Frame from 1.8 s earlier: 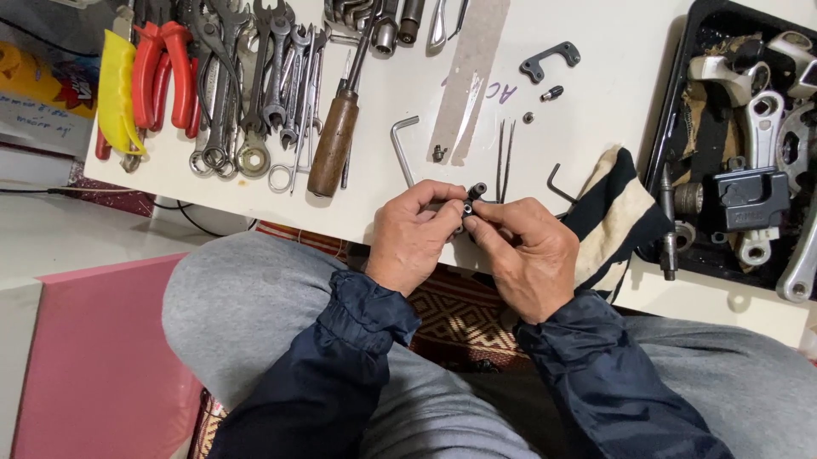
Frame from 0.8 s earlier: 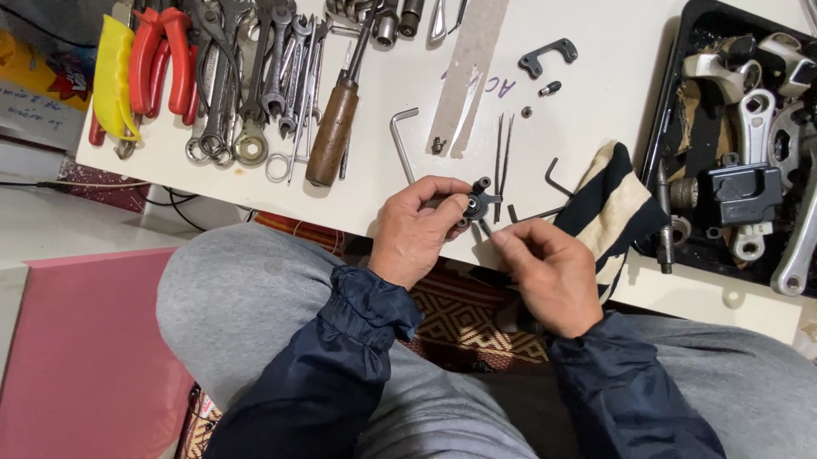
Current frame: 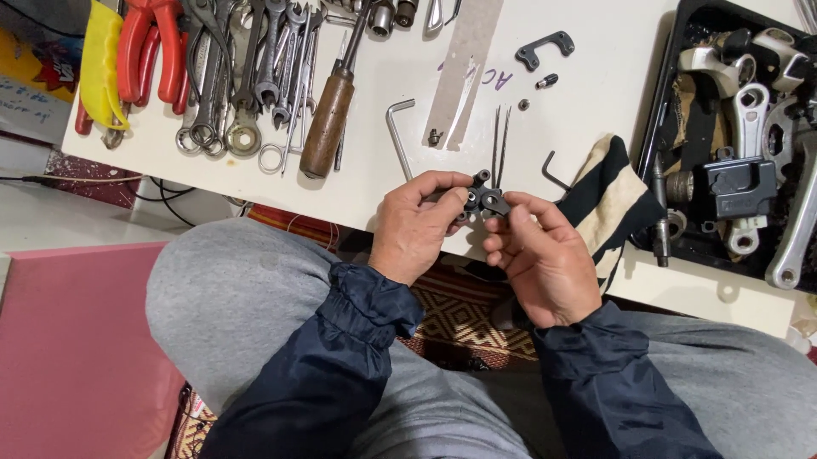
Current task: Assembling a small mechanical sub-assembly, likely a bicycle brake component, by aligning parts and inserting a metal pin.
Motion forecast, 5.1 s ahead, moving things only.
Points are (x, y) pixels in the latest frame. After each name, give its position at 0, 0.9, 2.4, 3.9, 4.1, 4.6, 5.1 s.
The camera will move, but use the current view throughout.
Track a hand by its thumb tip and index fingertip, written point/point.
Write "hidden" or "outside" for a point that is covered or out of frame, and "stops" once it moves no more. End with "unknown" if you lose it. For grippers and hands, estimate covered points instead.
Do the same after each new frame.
black brake lever arm: (495, 203) (512, 202) (490, 205) (498, 203) (499, 203) (497, 201) (486, 204)
left hand: (462, 197)/(468, 184) (465, 197)/(472, 187) (460, 184)/(465, 182) (478, 226)/(468, 171) (484, 225)/(477, 171) (473, 198)/(475, 176) (469, 190)/(475, 174)
right hand: (522, 207)/(509, 197) (527, 210)/(514, 204) (501, 218)/(496, 211) (517, 208)/(494, 213) (518, 209)/(493, 214) (514, 212)/(500, 212) (492, 221)/(496, 211)

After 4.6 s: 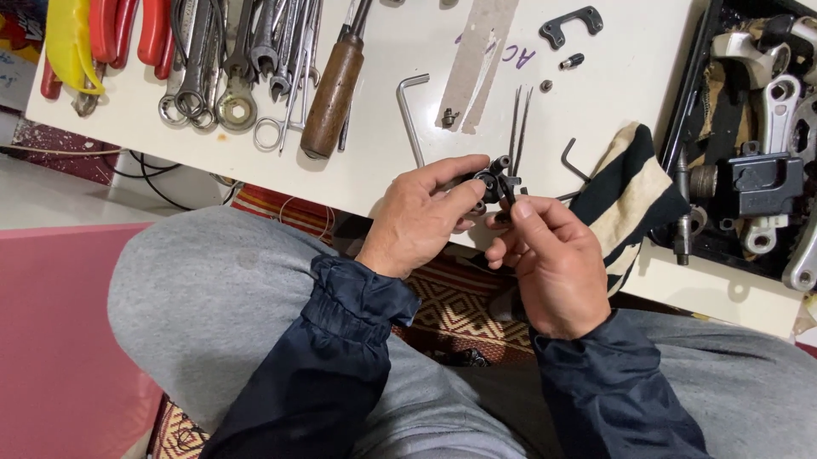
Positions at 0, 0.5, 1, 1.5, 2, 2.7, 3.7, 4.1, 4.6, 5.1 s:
left hand: (481, 189)/(482, 165) (477, 180)/(483, 163) (480, 172)/(487, 162) (468, 204)/(483, 162) (484, 223)/(484, 158) (488, 219)/(487, 160) (474, 179)/(486, 169) stops
right hand: (524, 205)/(507, 204) (501, 214)/(505, 203) (499, 213)/(503, 206) (530, 205)/(509, 205) (530, 207)/(503, 207) (513, 215)/(511, 208) (498, 213)/(509, 198) (500, 208)/(512, 183) (495, 202)/(504, 181) (497, 201)/(504, 182)

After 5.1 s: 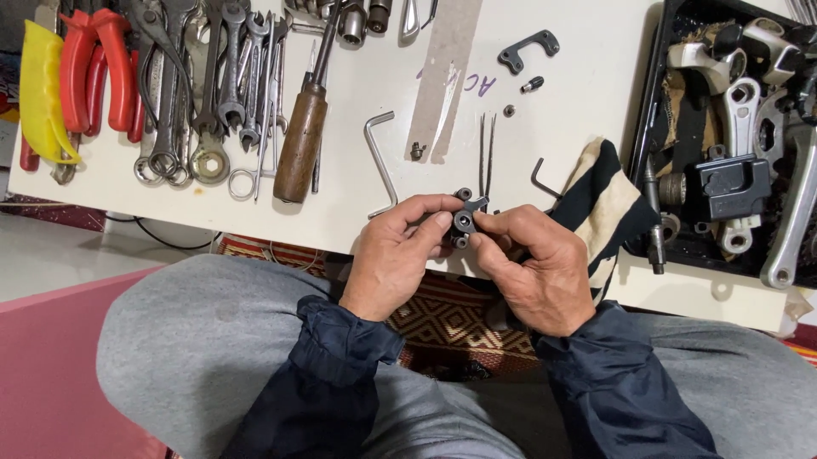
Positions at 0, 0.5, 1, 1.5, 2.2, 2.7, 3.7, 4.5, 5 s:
left hand: (446, 216)/(460, 204) (449, 230)/(455, 204) (445, 227)/(452, 204) (447, 228)/(452, 202) (443, 229)/(449, 204) (447, 231)/(448, 205) (449, 224)/(449, 206) (451, 223)/(447, 191) (455, 227)/(453, 187)

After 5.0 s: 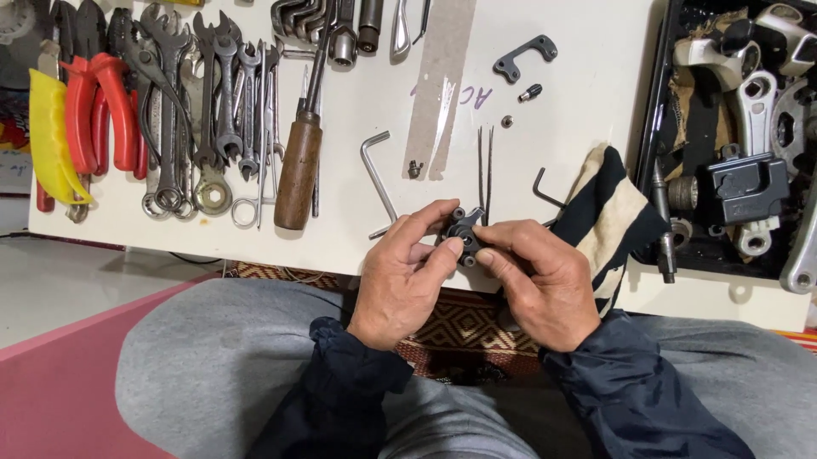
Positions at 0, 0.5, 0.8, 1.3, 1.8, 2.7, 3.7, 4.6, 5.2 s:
right hand: (481, 253)/(478, 234) (482, 255)/(476, 237) (477, 256)/(473, 236) (479, 253)/(470, 241) (477, 252)/(468, 243) (479, 254)/(470, 247) (475, 254)/(470, 245) (476, 254)/(475, 251) (475, 254)/(472, 253)

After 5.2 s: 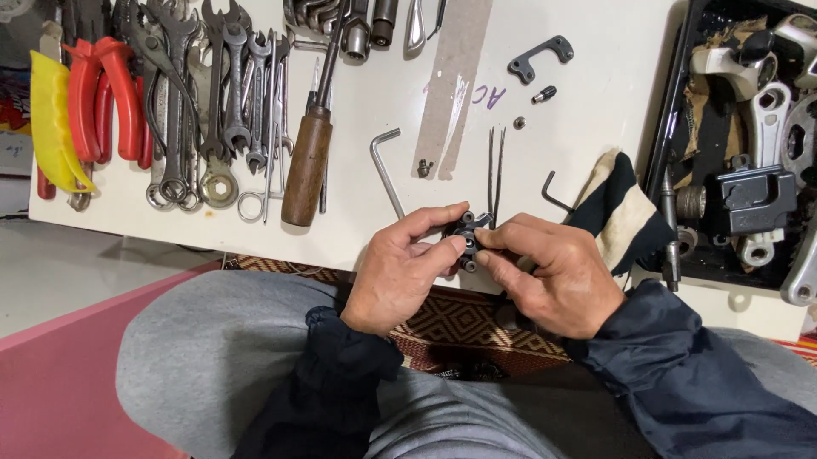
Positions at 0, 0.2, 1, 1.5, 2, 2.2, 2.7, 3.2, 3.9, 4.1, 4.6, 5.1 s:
left hand: (462, 244)/(462, 209) (463, 247)/(462, 212) (458, 250)/(464, 215) (458, 241)/(457, 210) (456, 240)/(460, 205) (458, 241)/(463, 206) (455, 240)/(466, 207) (454, 238)/(464, 201) (454, 236)/(461, 225) (453, 237)/(459, 229) (454, 235)/(464, 222) (454, 235)/(465, 222)
right hand: (485, 255)/(482, 254) (485, 255)/(482, 254) (483, 255)/(476, 255) (477, 254)/(474, 247) (479, 254)/(476, 239) (481, 250)/(484, 215) (479, 249)/(479, 212) (480, 249)/(481, 217) (481, 248)/(479, 219) (481, 247)/(478, 220) (479, 247)/(480, 212) (484, 246)/(483, 208)

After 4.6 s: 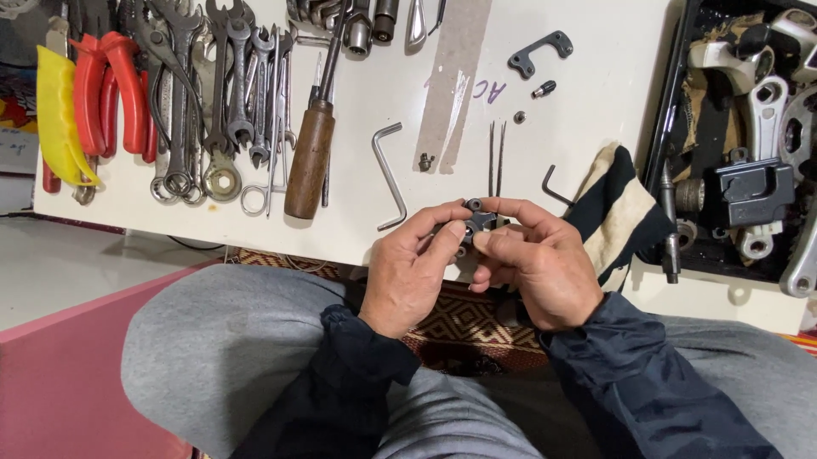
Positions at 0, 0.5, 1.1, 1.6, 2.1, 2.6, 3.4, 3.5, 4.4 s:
right hand: (481, 240)/(482, 206) (485, 239)/(484, 202) (484, 234)/(483, 200) (484, 235)/(481, 201) (487, 231)/(484, 202) (486, 236)/(483, 208) (479, 231)/(479, 202) (482, 231)/(478, 203) (487, 230)/(498, 198)

